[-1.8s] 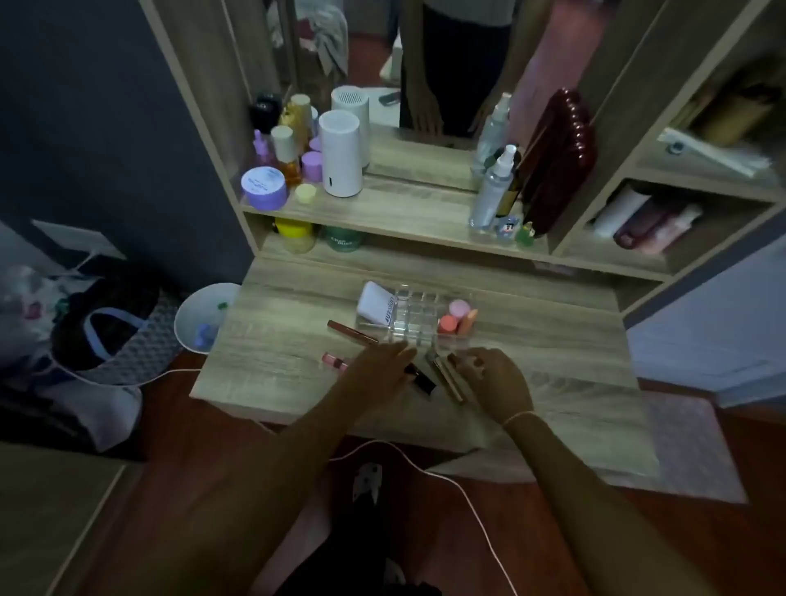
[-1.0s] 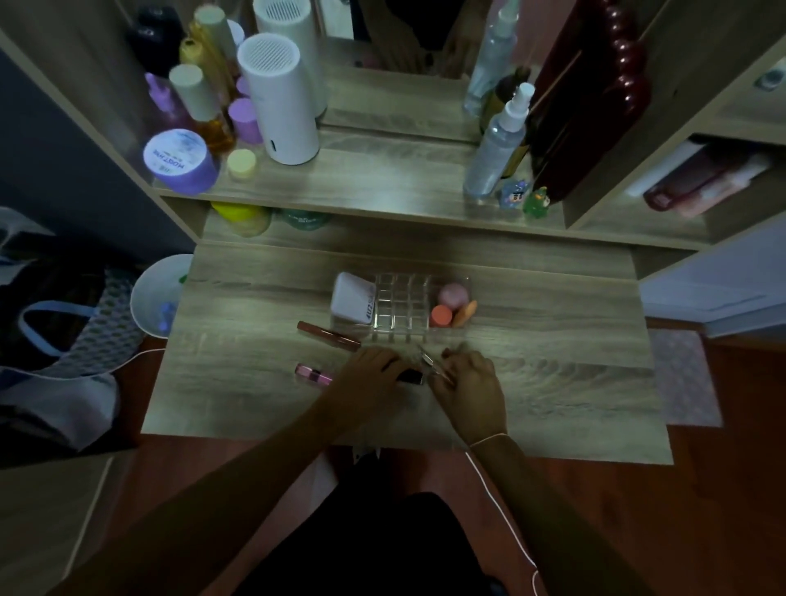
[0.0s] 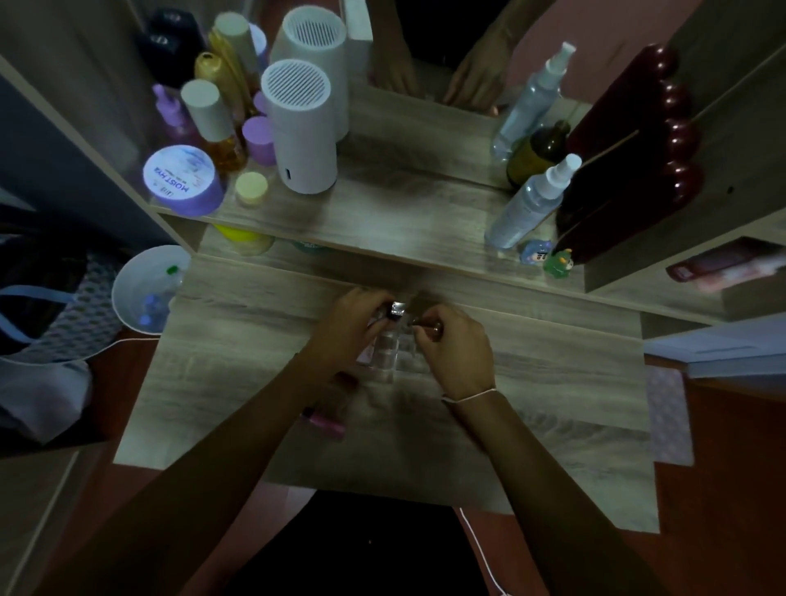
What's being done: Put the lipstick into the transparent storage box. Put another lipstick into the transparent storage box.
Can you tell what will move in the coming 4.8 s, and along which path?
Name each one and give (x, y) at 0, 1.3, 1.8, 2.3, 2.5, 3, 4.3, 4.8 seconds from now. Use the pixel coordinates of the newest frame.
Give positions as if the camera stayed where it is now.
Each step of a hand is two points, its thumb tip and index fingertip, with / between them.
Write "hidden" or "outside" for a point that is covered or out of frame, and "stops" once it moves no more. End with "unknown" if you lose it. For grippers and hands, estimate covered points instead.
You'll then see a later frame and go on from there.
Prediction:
rose-gold lipstick: (457, 411) (457, 411) (457, 411) (448, 406) (441, 394) (466, 349) (459, 332) (466, 321)
long red-brown lipstick: (345, 380) (345, 380) (345, 380) (354, 382) (362, 384) (384, 358) (364, 372) (363, 353)
left hand: (389, 322)/(392, 304) (330, 319)/(327, 309) (347, 401)/(347, 386) (357, 390)/(357, 380) (370, 383)/(373, 372) (388, 323)/(396, 315) (375, 381)/(386, 353) (378, 356)/(376, 344)
right hand: (417, 330)/(422, 321) (440, 333)/(455, 321) (451, 419)/(466, 397) (440, 407)/(443, 405) (432, 397)/(430, 370) (460, 350)/(453, 332) (441, 338)/(446, 329) (443, 315)/(452, 321)

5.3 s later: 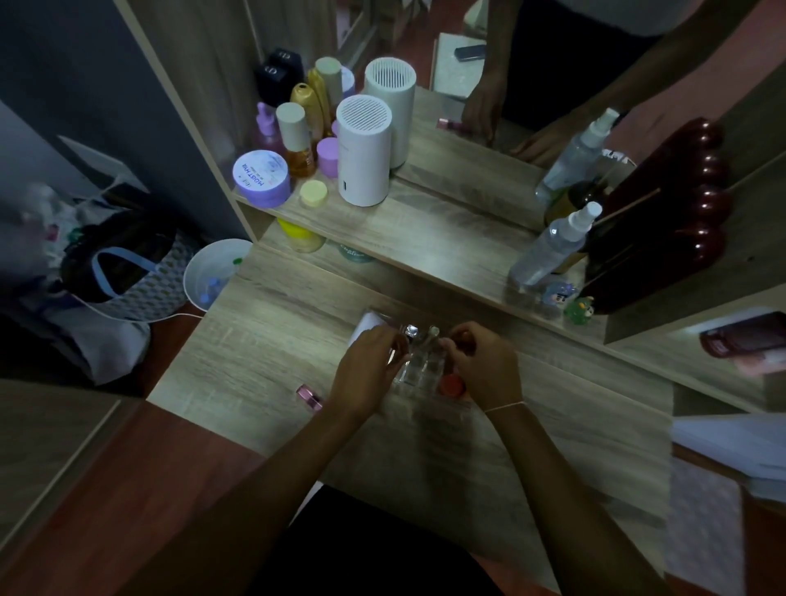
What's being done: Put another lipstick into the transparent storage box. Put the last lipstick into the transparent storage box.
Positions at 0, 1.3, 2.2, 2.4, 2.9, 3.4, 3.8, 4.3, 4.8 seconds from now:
pink lip gloss tube: (311, 398) (311, 398) (311, 398) (304, 403) (339, 407) (433, 376) (433, 364) (427, 360) (435, 357)
left hand: (408, 354)/(404, 347) (401, 360)/(403, 352) (285, 372)/(293, 338) (275, 385)/(284, 350) (286, 398)/(296, 363) (360, 418)/(378, 381) (363, 425)/(378, 384) stops
right hand: (440, 341)/(449, 340) (445, 357)/(449, 348) (373, 393)/(372, 394) (317, 407)/(329, 400) (327, 412)/(347, 421) (422, 373)/(426, 371) (419, 368)/(427, 360) (415, 368)/(420, 356) (418, 366)/(429, 350)

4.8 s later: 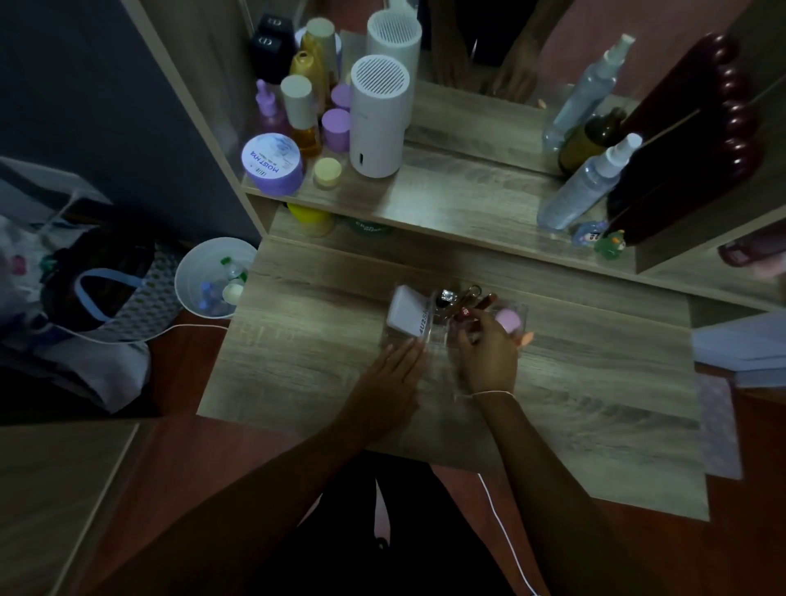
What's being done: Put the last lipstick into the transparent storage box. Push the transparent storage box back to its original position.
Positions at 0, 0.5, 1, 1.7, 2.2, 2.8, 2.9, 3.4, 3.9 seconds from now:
transparent storage box: (450, 322) (450, 322) (456, 323) (456, 327) (468, 327) (524, 329) (535, 328) (579, 330) (587, 329)
left hand: (419, 395)/(422, 354) (391, 383)/(384, 336) (401, 373)/(381, 335) (399, 371)/(379, 326) (414, 375)/(394, 331) (481, 376)/(455, 332) (493, 376)/(466, 332) (536, 372)/(513, 330) (540, 373)/(525, 328)
right hand: (461, 327)/(468, 311) (491, 383)/(515, 364) (475, 382)/(513, 354) (475, 392)/(516, 359) (490, 384)/(528, 360) (551, 382)/(587, 363) (562, 380)/(601, 362) (606, 379)/(640, 362) (615, 378)/(649, 361)

